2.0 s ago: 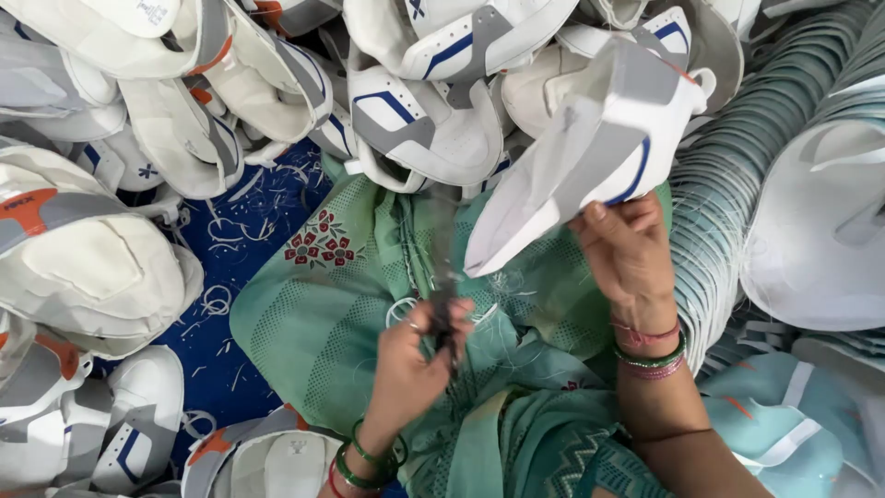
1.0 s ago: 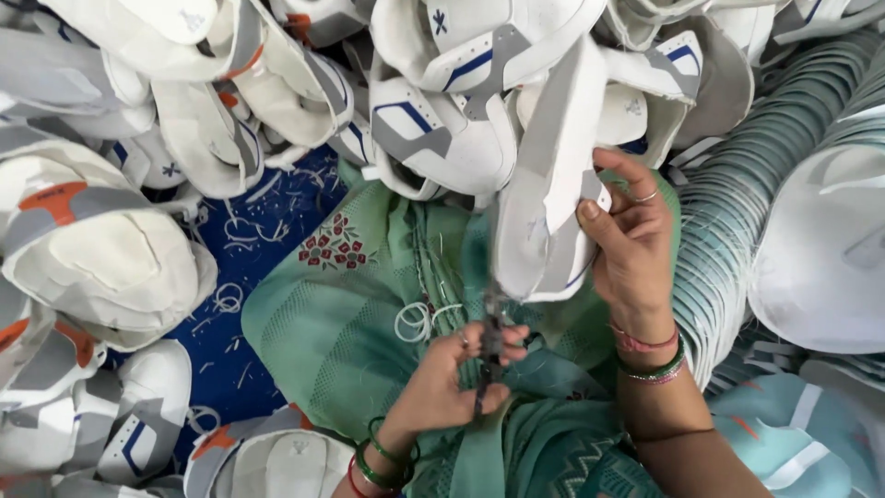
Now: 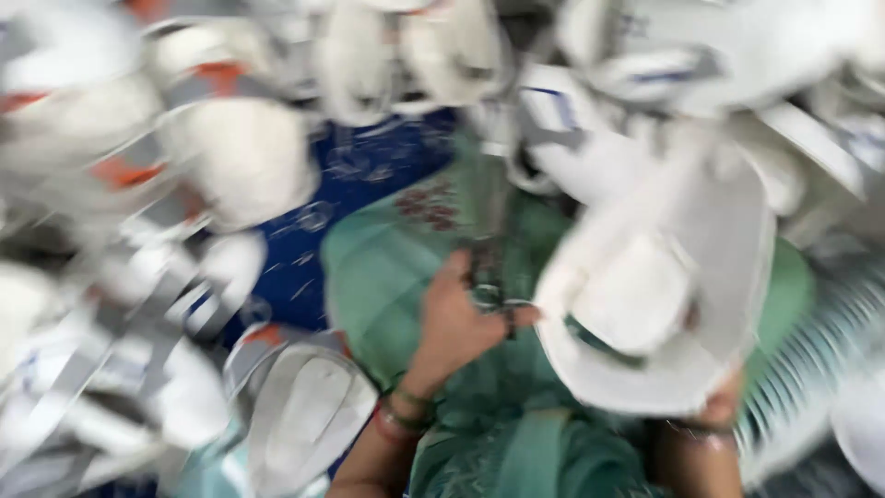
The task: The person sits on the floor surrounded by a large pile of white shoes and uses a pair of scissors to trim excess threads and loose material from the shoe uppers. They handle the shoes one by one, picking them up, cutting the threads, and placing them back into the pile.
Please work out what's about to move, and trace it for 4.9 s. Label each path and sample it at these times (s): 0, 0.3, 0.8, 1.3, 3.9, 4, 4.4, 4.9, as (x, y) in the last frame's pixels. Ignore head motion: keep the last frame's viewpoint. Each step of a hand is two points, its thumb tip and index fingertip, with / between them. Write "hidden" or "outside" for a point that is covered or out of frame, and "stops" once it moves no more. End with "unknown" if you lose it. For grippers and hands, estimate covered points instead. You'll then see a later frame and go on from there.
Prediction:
large metal scissors: (491, 242) (511, 228) (291, 103) hidden (667, 203) (669, 193) (658, 194) (648, 201)
white shoe upper with grey and blue trim: (657, 277) (580, 328) hidden hidden hidden hidden hidden hidden
left hand: (536, 310)/(492, 261) (522, 297)/(490, 297) (309, 151)/(266, 119) outside (644, 265)/(650, 254) (641, 264)/(649, 254) (634, 265)/(642, 252) (621, 275)/(633, 259)
right hand: (681, 352)/(675, 329) (638, 308)/(625, 297) (630, 299)/(619, 283) (618, 311)/(607, 292) unknown

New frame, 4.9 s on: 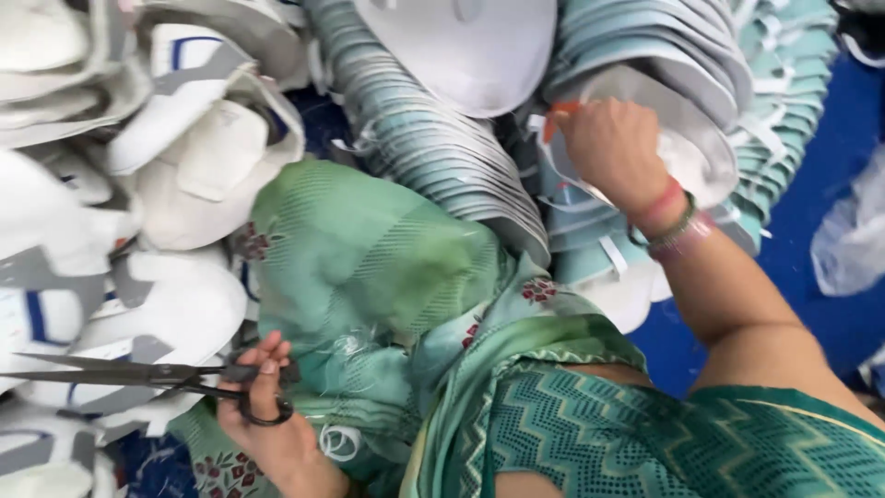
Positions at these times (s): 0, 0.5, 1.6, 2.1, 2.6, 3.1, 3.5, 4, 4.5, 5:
large metal scissors: (166, 375) (218, 398) (233, 382) (178, 281) (162, 341) (273, 362) (315, 330) (308, 319) (319, 326) (324, 325)
white shoe upper with orange heel: (657, 145) (572, 119) stops
white shoe upper with blue stripes and orange heel: (27, 217) (27, 217) (248, 163) (270, 146) (298, 133) (246, 230) (246, 231) (235, 239) (218, 251) (218, 251)
left hand: (267, 366)/(250, 350) (294, 380)/(284, 377) (282, 405)/(254, 393) (229, 319)/(229, 315) (221, 329)/(190, 330) (315, 379)/(267, 380) (340, 378)/(306, 372) (308, 380)/(284, 368) (325, 383)/(293, 372) (333, 378)/(311, 371)
right hand: (548, 125)/(569, 140) (541, 364)/(534, 349) (233, 288)/(243, 247) (279, 272)/(288, 232) (266, 182)/(281, 174) (266, 220)/(235, 216) (278, 240)/(242, 242) (281, 233)/(269, 229) (258, 202)/(270, 202) (261, 157)/(267, 162)

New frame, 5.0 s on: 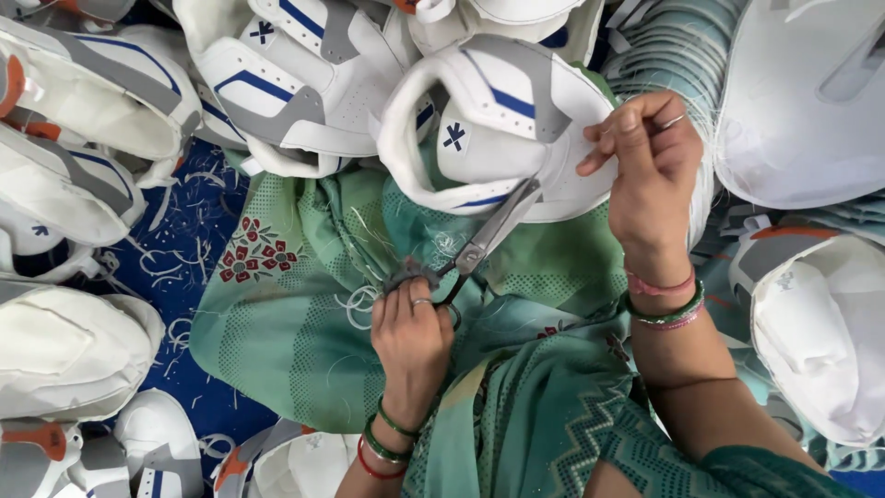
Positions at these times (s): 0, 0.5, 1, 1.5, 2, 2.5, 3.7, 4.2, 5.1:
large metal scissors: (470, 257) (457, 246) (473, 225) (469, 228) (362, 212) (355, 217) (419, 196) (411, 195) (341, 117)
white shoe upper with blue stripes and orange heel: (495, 131) (495, 131) (495, 132) (491, 134) (501, 139) (516, 139) (551, 78) (543, 81) (512, 155)
left hand: (433, 301)/(425, 279) (437, 296)/(423, 276) (426, 272)/(417, 245) (423, 275)/(415, 249) (439, 227)/(384, 201) (414, 229)/(385, 214) (382, 240)/(361, 204) (361, 230)/(352, 204) (422, 180)/(405, 158)
right hand: (633, 110)/(625, 117) (627, 127)/(634, 94) (568, 151)/(579, 147) (563, 149)/(567, 143) (644, 101)/(651, 98) (481, 206)/(476, 153) (522, 109)/(520, 108) (524, 106)/(528, 111) (723, 67)/(725, 31)

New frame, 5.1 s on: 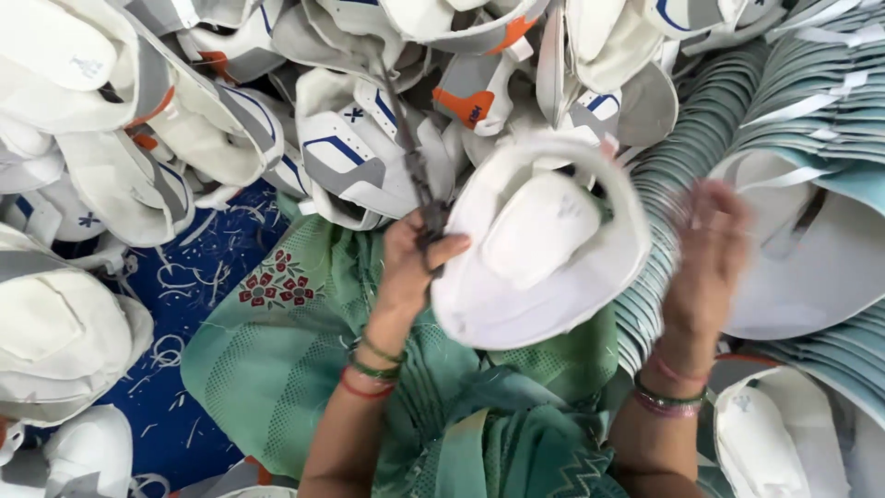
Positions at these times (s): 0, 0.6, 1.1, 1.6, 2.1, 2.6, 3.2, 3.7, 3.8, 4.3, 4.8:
large metal scissors: (419, 180) (435, 359) (440, 352) (430, 365) (431, 369) (441, 373) (419, 355) (408, 347) stops
white shoe upper with blue stripes and orange heel: (539, 242) (420, 219) (422, 236) (416, 233) (408, 227) (401, 244) (399, 227) (389, 223) (394, 217) (399, 212) (413, 211)
left hand: (467, 242)/(456, 223) (436, 438)/(434, 384) (437, 429)/(431, 387) (417, 456)/(396, 396) (421, 451)/(401, 400) (430, 457)/(410, 410) (428, 440)/(400, 414) (423, 433)/(390, 412) (423, 433)/(394, 416) (421, 429)/(393, 406) (414, 429)/(397, 413)
right hand: (703, 214)/(704, 193) (497, 249)/(470, 193) (502, 284)/(477, 232) (497, 294)/(467, 255) (489, 304)/(455, 276) (480, 306)/(437, 264) (459, 289)/(438, 241) (446, 296)/(432, 247) (442, 297)/(429, 247) (445, 304)/(436, 255) (437, 314)/(423, 281)

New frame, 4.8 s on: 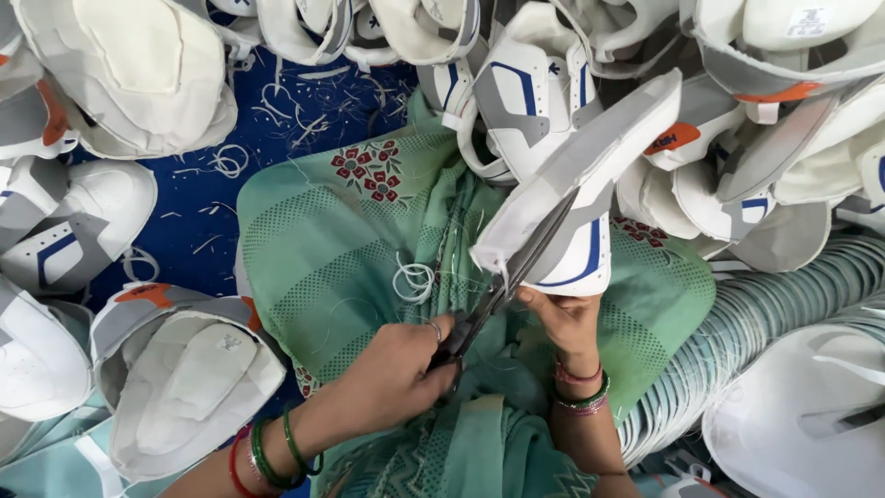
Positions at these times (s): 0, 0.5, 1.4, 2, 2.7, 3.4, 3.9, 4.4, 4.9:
large metal scissors: (495, 296) (490, 286) (402, 319) (485, 339) (496, 314) (477, 313) (483, 310) (501, 311) (498, 316)
white shoe upper with blue stripes and orange heel: (574, 194) (556, 200) (516, 219) (589, 201) (585, 215) (543, 210) (539, 206) (541, 209) (568, 195)
left hand: (453, 371)/(446, 347) (465, 380)/(473, 352) (463, 329)/(440, 285) (464, 413)/(489, 406) (489, 396)/(493, 382) (453, 364)/(425, 349) (450, 357)/(427, 343) (460, 376)/(437, 347) (470, 372)/(438, 351)
right hand: (523, 293)/(535, 257) (514, 307)/(525, 271) (554, 239)/(555, 216) (567, 267)/(608, 231) (552, 282)/(586, 244) (589, 248)/(593, 208) (586, 264)/(598, 229) (577, 283)/(595, 249) (576, 284)/(606, 255)

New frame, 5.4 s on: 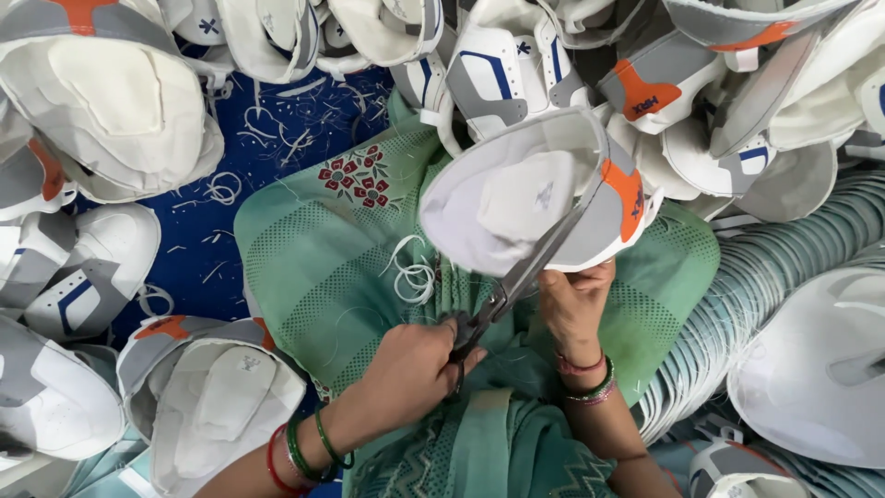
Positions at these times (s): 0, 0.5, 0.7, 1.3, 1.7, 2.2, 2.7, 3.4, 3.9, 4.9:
large metal scissors: (495, 303) (495, 311) (488, 292) (170, 136) outside (322, 122) (414, 247) (473, 271) (444, 228) (486, 260)
white shoe upper with blue stripes and orange heel: (539, 194) (550, 193) (564, 190) (333, 143) hidden hidden hidden hidden hidden hidden
white shoe upper with cream lining: hidden hidden hidden outside outside outside (516, 200) outside (653, 44) (855, 109)
left hand: (476, 357)/(446, 351) (477, 368)/(451, 357) (475, 353)/(455, 353) (230, 168)/(237, 166) (268, 10)/outside (375, 140)/(381, 140) (457, 303)/(493, 281) (457, 357)/(508, 359) (470, 320)/(491, 340) (502, 348)/(522, 352)
right hand: (550, 274)/(581, 243) (557, 273)/(583, 242) (550, 270)/(579, 236) (584, 241)/(568, 225) (528, 254)/(518, 241) (492, 268)/(490, 237) (522, 179)/(501, 165) (708, 124)/(685, 160) (704, 161)/(677, 218) (813, 217)/(771, 215)

